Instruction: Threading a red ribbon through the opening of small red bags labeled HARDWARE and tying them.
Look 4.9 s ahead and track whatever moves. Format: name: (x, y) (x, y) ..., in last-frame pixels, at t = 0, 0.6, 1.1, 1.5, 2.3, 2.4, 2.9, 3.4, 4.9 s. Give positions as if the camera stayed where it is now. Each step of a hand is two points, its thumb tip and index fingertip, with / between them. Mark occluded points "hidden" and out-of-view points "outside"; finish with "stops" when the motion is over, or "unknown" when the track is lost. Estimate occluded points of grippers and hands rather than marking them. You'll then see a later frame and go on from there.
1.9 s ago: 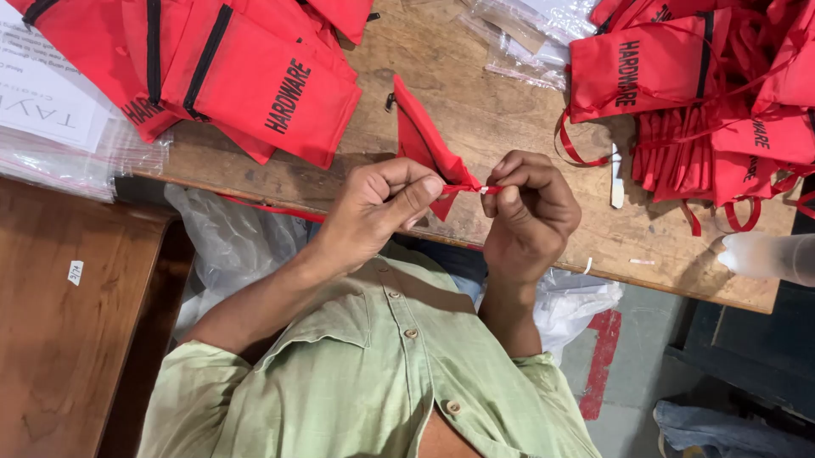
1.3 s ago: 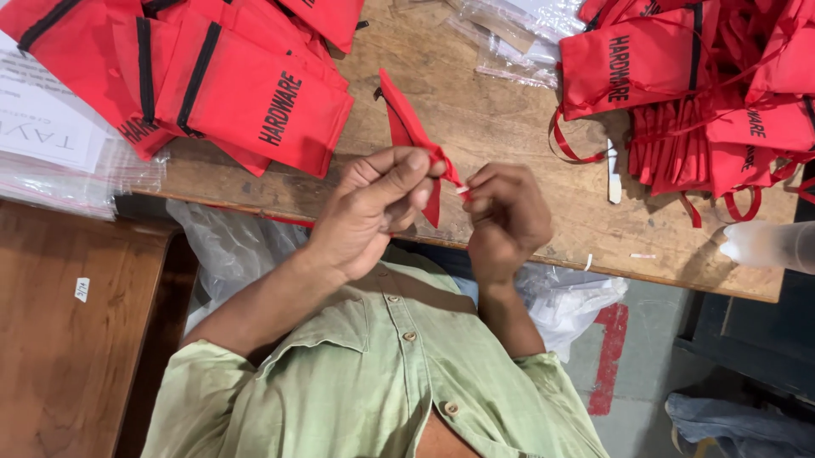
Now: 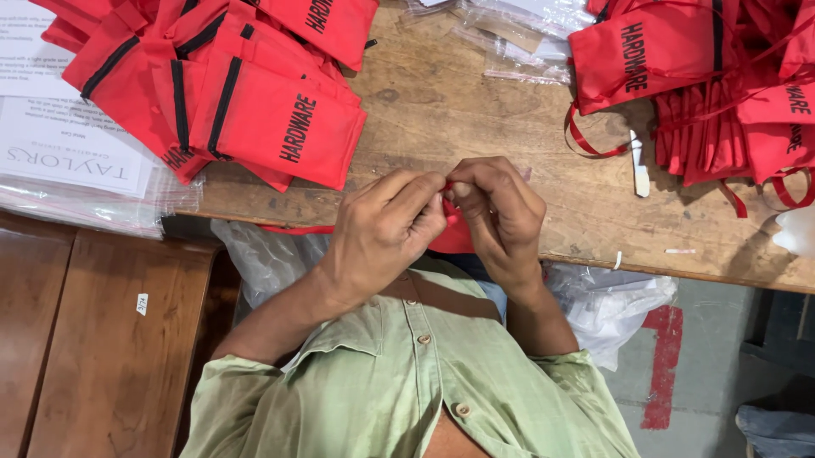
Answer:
red HARDWARE zip bag: (452, 233) (448, 239) (420, 268) (423, 246) (409, 238) (406, 240) (371, 292) (508, 32) hidden
long red ribbon: (448, 195) (445, 193) (437, 188) (445, 198) (444, 185) (439, 188) (432, 246) (437, 118) (421, 157)
small blade with taped handle: (639, 164) (639, 164) (639, 164) (639, 164) (639, 164) (639, 164) (639, 164) (639, 164) (641, 193)
left hand: (437, 200)/(439, 176) (436, 197)/(440, 169) (437, 191)/(435, 171) (432, 203)/(439, 200) (422, 163)/(419, 163) (422, 160)/(420, 163) (430, 207)/(435, 207) (403, 152)/(397, 144) (397, 227)/(404, 227)
right hand: (459, 182)/(460, 174) (459, 174)/(449, 174) (434, 212)/(429, 193) (437, 195)/(447, 183) (470, 199)/(469, 195) (465, 209)/(459, 207) (422, 248)/(431, 206) (535, 27)/outside (642, 193)/(649, 208)

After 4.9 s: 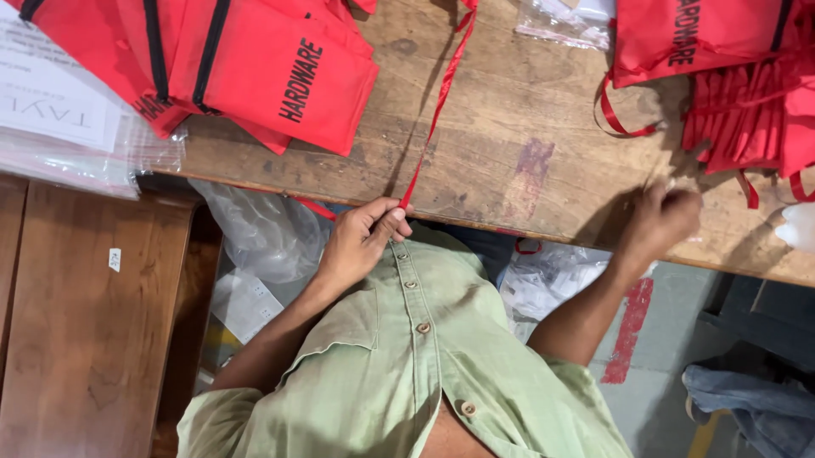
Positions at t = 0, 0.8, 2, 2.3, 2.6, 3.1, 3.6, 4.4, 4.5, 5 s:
red HARDWARE zip bag: hidden hidden outside outside (716, 85) (663, 85) stops
red HARDWARE zip bag: (278, 70) (278, 70) (278, 70) (278, 70) (278, 70) (278, 70) (310, 90) (306, 123) (328, 114) (406, 138)
long red ribbon: (430, 134) (422, 184) (270, 218) (370, 165) (380, 169) (383, 170) (306, 197) (275, 188) (243, 221) (261, 215)
small blade with taped handle: (660, 178) (442, 205) (559, 116) stops
left hand: (402, 212)/(408, 211) (398, 200)/(399, 186) (338, 162)/(316, 126) (362, 163)/(352, 133) (367, 163)/(366, 140) (367, 173)/(369, 145) (313, 205)/(316, 187) (331, 180)/(315, 173) (341, 182)/(334, 172) (385, 187)/(384, 180)
right hand: (662, 180)/(667, 197) (450, 195)/(433, 199) (489, 32)/outside outside (778, 73)/(782, 75) (678, 82)/(695, 43) (334, 132)/(341, 36) (355, 140)/(366, 125) (365, 155)/(366, 118) (416, 188)/(410, 180)

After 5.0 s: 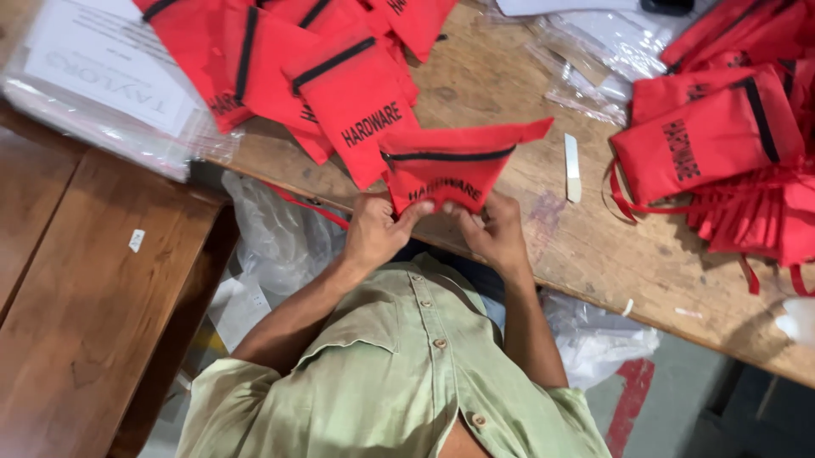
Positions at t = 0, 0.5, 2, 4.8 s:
red HARDWARE zip bag: (452, 165) (481, 181) (484, 141) (523, 189)
long red ribbon: (312, 207) (335, 229) (498, 234) hidden
left hand: (427, 204)/(426, 198) (434, 222)/(431, 218) (489, 246)/(482, 279) (482, 210)/(490, 191)
right hand: (452, 211)/(448, 202) (454, 219)/(461, 207) (499, 259)/(489, 243) unknown

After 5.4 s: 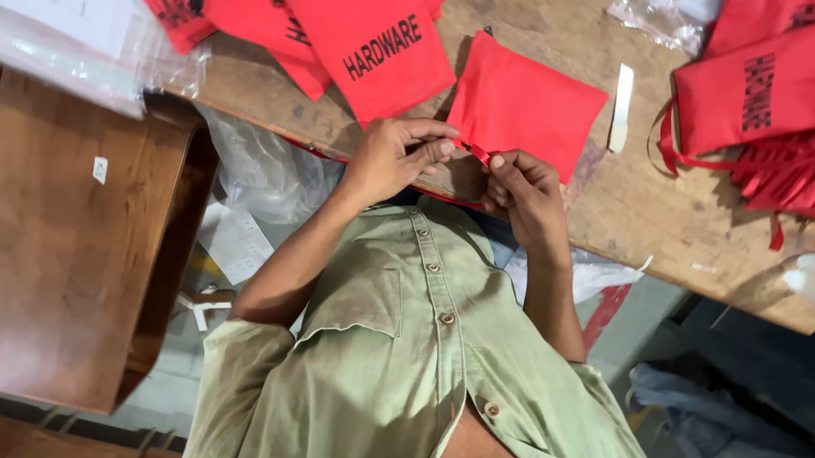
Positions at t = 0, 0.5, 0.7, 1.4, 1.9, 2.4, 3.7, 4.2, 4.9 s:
red HARDWARE zip bag: (528, 108) (539, 111) (541, 111) (538, 113) (539, 119) (533, 126) (538, 112) (537, 106) (541, 103)
long red ribbon: (476, 153) (481, 154) (483, 155) (472, 158) (467, 163) (457, 165) (459, 152) (438, 191) (435, 191)
left hand: (451, 146)/(454, 134) (452, 160)/(451, 141) (450, 154)/(450, 141) (441, 144)/(444, 141) (443, 150)/(446, 146) (435, 160)/(439, 150) (448, 153)/(447, 144) (450, 154)/(451, 128) (455, 155)/(452, 128)
right hand: (500, 155)/(490, 170) (500, 157)/(490, 170) (503, 158)/(494, 173) (488, 161)/(480, 175) (482, 161)/(472, 176) (467, 171)/(454, 174) (469, 158)/(463, 158) (476, 150)/(466, 157) (475, 149)/(465, 160)

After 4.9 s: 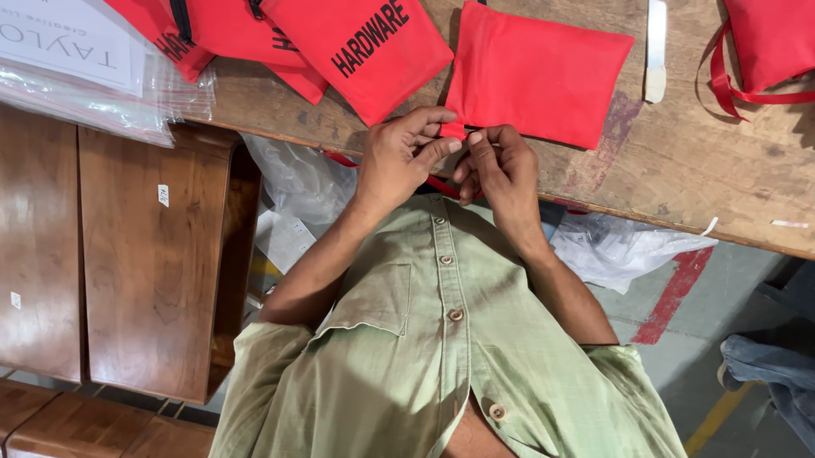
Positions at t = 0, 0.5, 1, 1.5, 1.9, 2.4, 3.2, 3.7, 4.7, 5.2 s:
red HARDWARE zip bag: (537, 76) (538, 75) (538, 77) (532, 78) (530, 86) (517, 117) (485, 119) (551, 134) (534, 171) (548, 164)
long red ribbon: (439, 186) (439, 190) (431, 189) (428, 184) (449, 193) (475, 204) (335, 212) (329, 206) (265, 217) (525, 211)
left hand: (456, 144)/(450, 115) (452, 141)/(448, 115) (434, 121)/(440, 125) (418, 116)/(422, 124) (426, 138)/(422, 133) (451, 138)/(476, 145) (470, 183)/(485, 171) (446, 208)/(481, 184) (450, 222)/(469, 215) (471, 230)/(491, 211)
right hand: (477, 135)/(471, 147) (467, 137)/(460, 149) (464, 139)/(461, 149) (458, 146)/(461, 137) (449, 149)/(438, 126) (471, 136)/(462, 137) (485, 135)/(486, 133) (576, 136)/(564, 119) (563, 213)/(552, 195) (593, 243)/(586, 223)

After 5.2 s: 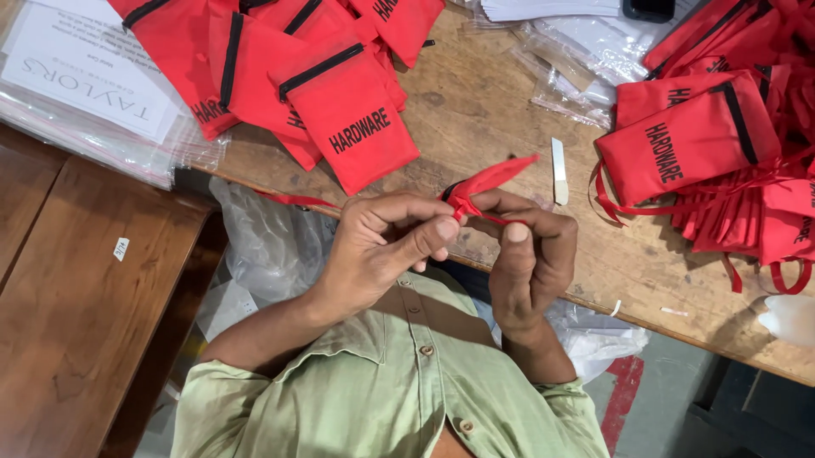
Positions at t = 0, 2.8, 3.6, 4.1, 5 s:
red HARDWARE zip bag: (490, 182) (424, 261) (462, 240) (422, 237) (456, 254)
long red ribbon: (478, 214) hidden (486, 187) (478, 185) (479, 205)
right hand: (520, 230)/(515, 220) (412, 201)/(420, 178) (501, 182)/(506, 184) (503, 201)/(504, 198) (483, 199)/(488, 191)

